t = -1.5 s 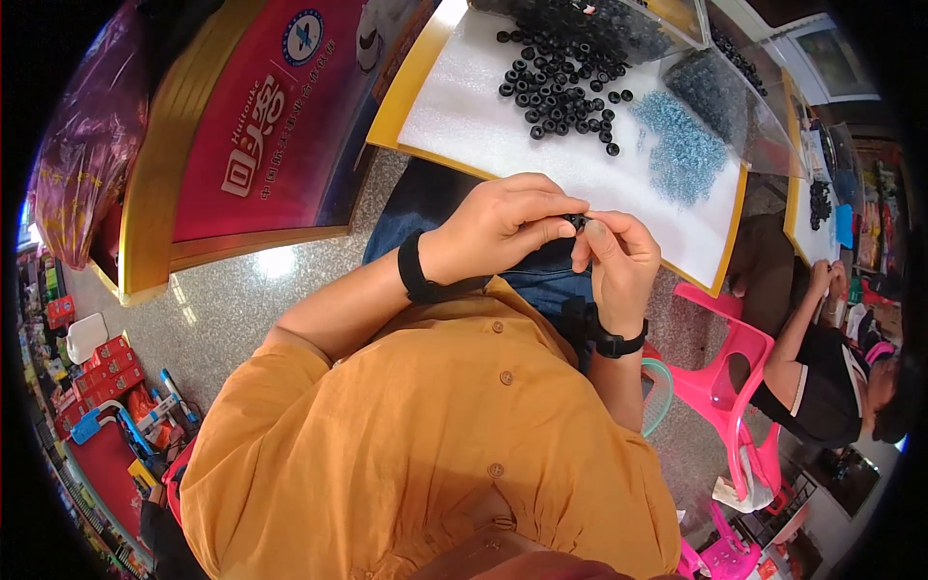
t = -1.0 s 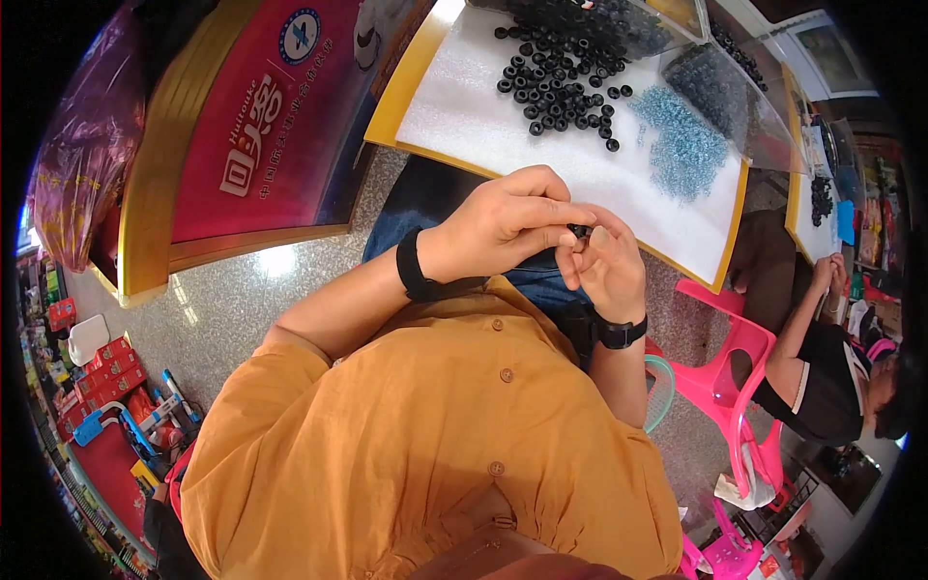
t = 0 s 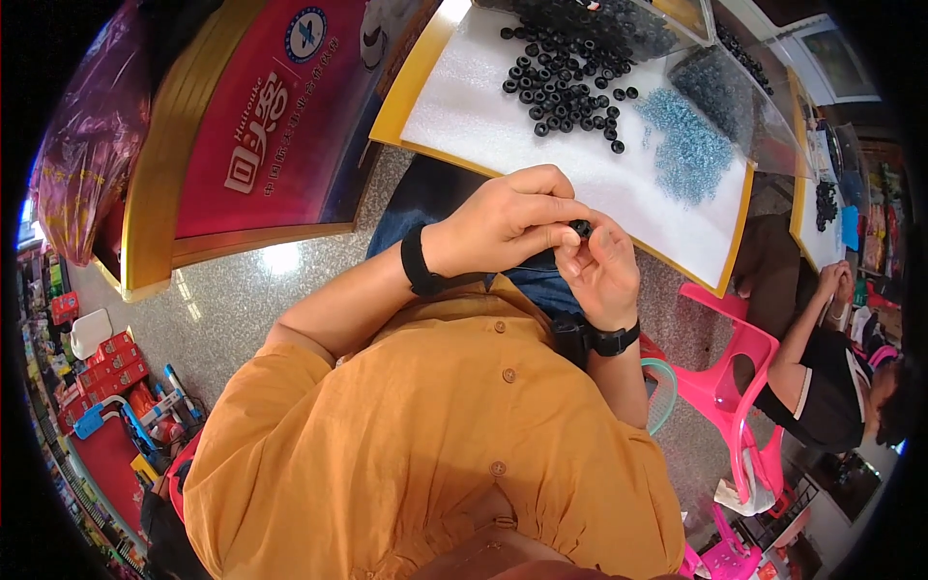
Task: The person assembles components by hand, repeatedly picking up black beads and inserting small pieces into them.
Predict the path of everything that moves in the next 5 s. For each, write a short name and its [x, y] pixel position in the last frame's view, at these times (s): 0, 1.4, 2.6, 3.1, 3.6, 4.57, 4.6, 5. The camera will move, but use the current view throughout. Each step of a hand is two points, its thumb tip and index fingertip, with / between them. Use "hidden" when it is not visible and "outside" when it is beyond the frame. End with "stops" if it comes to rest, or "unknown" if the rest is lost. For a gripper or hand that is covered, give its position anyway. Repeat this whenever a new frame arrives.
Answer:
black bead: hidden hidden [604, 86] [565, 195] hidden hidden hidden [576, 205]
left hand: [571, 238]/[592, 215] [578, 216]/[596, 182] [554, 172]/[563, 154] [565, 207]/[581, 185] [561, 185]/[574, 173] [574, 204]/[589, 209] [573, 204]/[587, 210] [571, 197]/[590, 206]
right hand: [609, 224]/[570, 217] [794, 88]/[800, 82] [612, 93]/[603, 90] [586, 193]/[566, 188] [667, 200]/[669, 191] [596, 213]/[592, 197] [593, 214]/[587, 198] [579, 219]/[584, 190]

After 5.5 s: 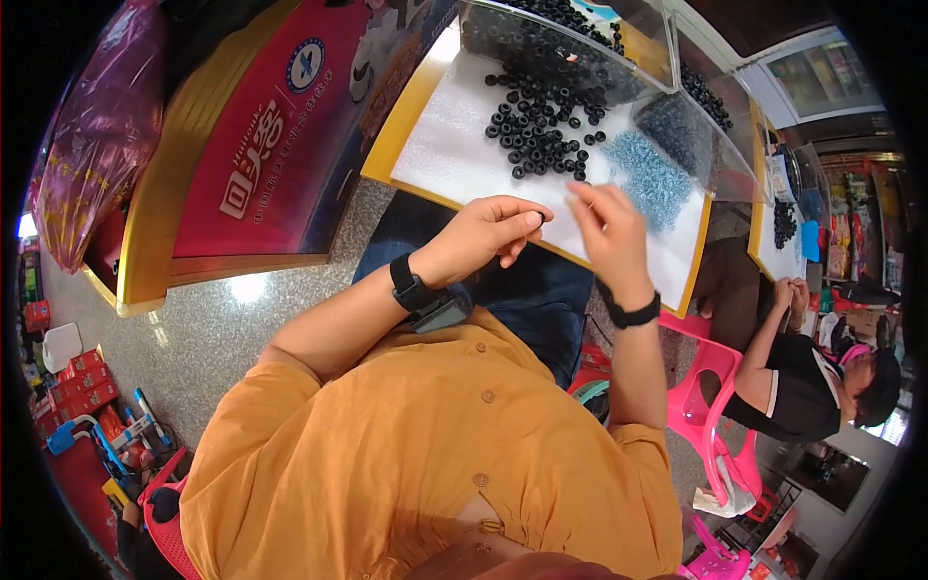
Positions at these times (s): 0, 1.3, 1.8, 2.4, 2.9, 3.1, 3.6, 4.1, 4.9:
black bead: [541, 217] [536, 205] [537, 208] [539, 212] [545, 227] [546, 229] [545, 237] stops
black bead: hidden hidden hidden [563, 216] [557, 234] [563, 234] [555, 239] stops
left hand: [538, 217]/[553, 216] [532, 209]/[545, 205] [534, 211]/[546, 209] [533, 214]/[550, 205] [542, 234]/[555, 217] [541, 239]/[553, 219] [544, 249]/[554, 228] stops
right hand: [580, 202]/[573, 187] [559, 94]/[555, 87] [557, 93]/[563, 92] [567, 222]/[564, 205] [557, 240]/[556, 220] [565, 240]/[564, 222] [556, 248]/[559, 229] [568, 247]/[559, 228] [560, 249]/[562, 237]

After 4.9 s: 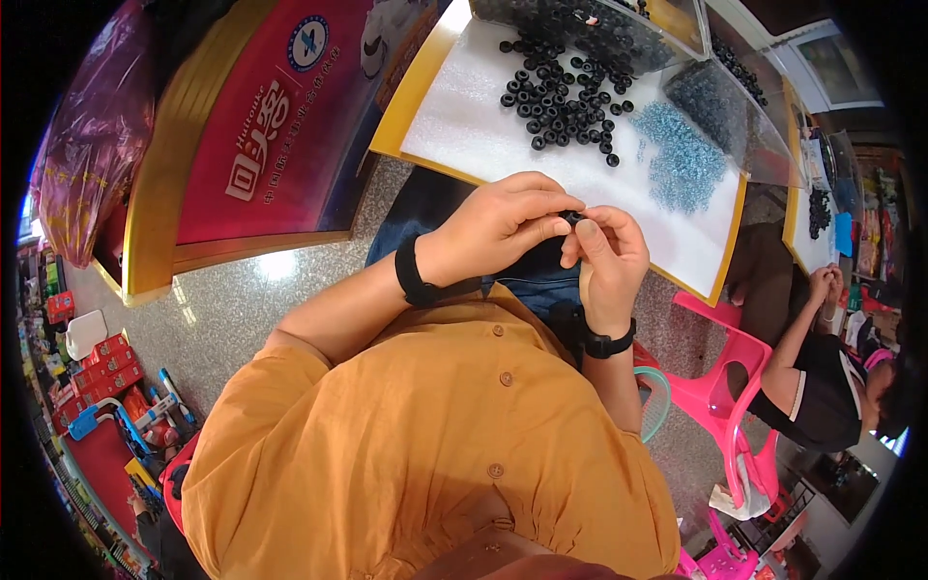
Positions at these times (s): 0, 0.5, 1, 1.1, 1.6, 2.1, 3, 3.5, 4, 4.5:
black bead: [570, 217] [571, 219] [570, 234] [567, 235] [575, 258] [583, 265] hidden hidden hidden hidden
black bead: [579, 219] [581, 221] [576, 235] [573, 236] [584, 262] hidden hidden hidden hidden hidden
black bead: hidden hidden hidden hidden hidden hidden [625, 106] [587, 146] [564, 214] [566, 219]
left hand: [565, 231]/[580, 206] [565, 232]/[578, 206] [561, 239]/[582, 215] [557, 242]/[581, 219] [568, 270]/[592, 246] [574, 282]/[598, 257] [568, 219]/[578, 197] [551, 199]/[564, 171] [560, 233]/[582, 204] [563, 234]/[577, 212]
right hand: [583, 226]/[585, 213] [580, 228]/[583, 210] [585, 232]/[561, 211] [586, 232]/[556, 216] [604, 261]/[559, 242] [606, 275]/[567, 262] [638, 110]/[637, 98] [594, 157]/[590, 144] [574, 214]/[567, 206] [685, 220]/[694, 206]

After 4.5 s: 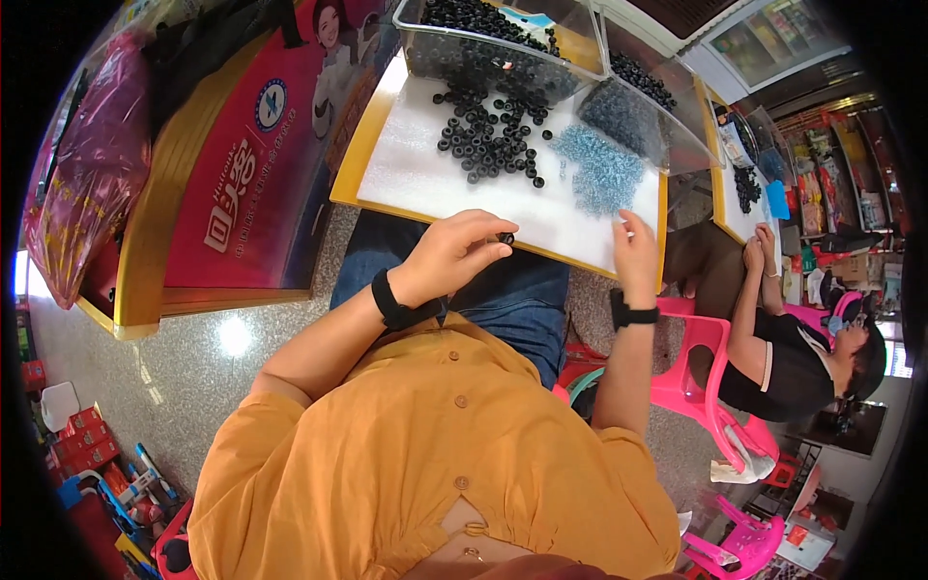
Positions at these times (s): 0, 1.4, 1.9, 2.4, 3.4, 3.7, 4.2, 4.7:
black bead: [506, 238] [500, 243] [502, 241] [513, 244] [497, 215] [497, 211] [493, 205] [489, 204]
left hand: [505, 251]/[515, 230] [502, 256]/[508, 236] [504, 251]/[510, 230] [512, 255]/[519, 238] [497, 224]/[503, 213] [498, 220]/[502, 207] [493, 214]/[499, 203] [491, 212]/[496, 202]
right hand: [617, 225]/[623, 211] [626, 208]/[628, 210] [642, 215]/[643, 210] [523, 247]/[524, 235] [528, 191]/[521, 180] [531, 127]/[527, 115] [544, 134]/[539, 123] [512, 128]/[499, 121]

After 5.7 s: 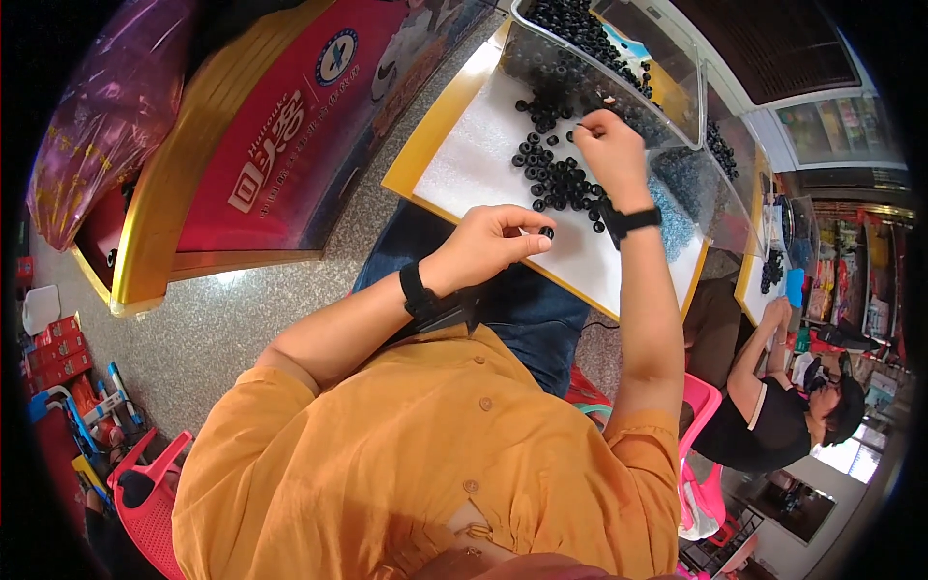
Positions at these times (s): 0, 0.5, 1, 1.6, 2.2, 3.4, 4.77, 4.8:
black bead: [547, 232] [550, 250] [554, 276] [556, 281] [554, 289] [557, 299] hidden hidden
black bead: [577, 129] [570, 254] [562, 279] [562, 283] [559, 290] [563, 301] hidden hidden
left hand: [548, 244]/[551, 231] [547, 264]/[555, 240] [552, 286]/[562, 263] [554, 294]/[566, 273] [550, 300]/[569, 279] [553, 313]/[569, 290] [550, 270]/[561, 254] [550, 269]/[562, 254]
right hand: [579, 128]/[582, 127] [575, 261]/[572, 242] [569, 283]/[569, 268] [577, 284]/[562, 263] [577, 287]/[546, 272] [577, 298]/[546, 293] [589, 131]/[585, 119] [580, 129]/[576, 117]

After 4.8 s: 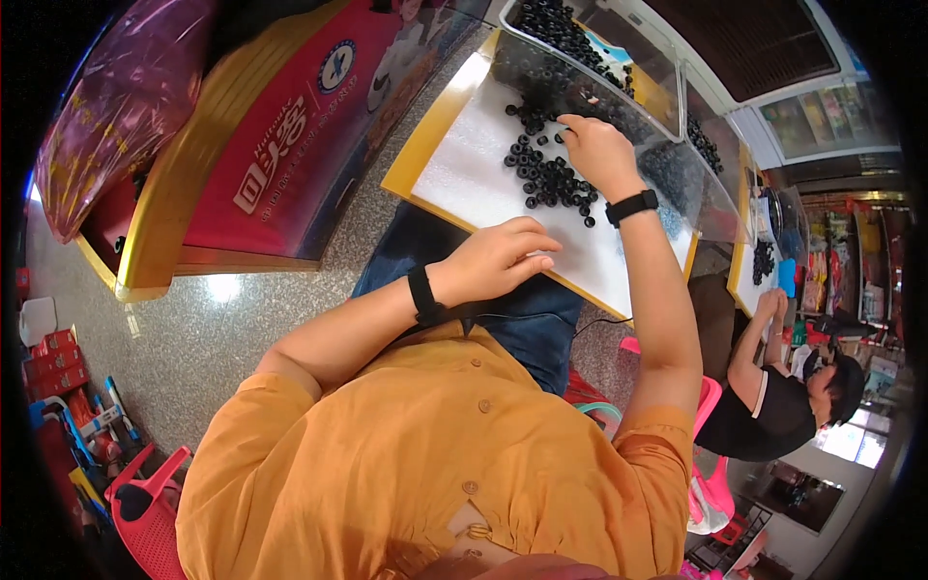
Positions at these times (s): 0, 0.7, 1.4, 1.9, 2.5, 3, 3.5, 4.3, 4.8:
black bead: hidden [512, 109] [535, 196] [553, 279] [548, 278] [554, 282] [555, 273] [556, 259] [550, 252]
left hand: [546, 263]/[556, 248] [545, 256]/[553, 240] [545, 260]/[540, 273] [550, 277]/[558, 282] [545, 286]/[556, 275] [551, 296]/[556, 277] [556, 297]/[557, 290] [549, 251]/[554, 257] [549, 254]/[553, 253]
right hand: [569, 132]/[565, 120] [514, 113]/[520, 110] [540, 276]/[546, 257] [545, 289]/[557, 270] [634, 268]/[636, 265] [568, 288]/[571, 278] [558, 294]/[565, 280] [547, 265]/[551, 247] [664, 268]/[666, 263]

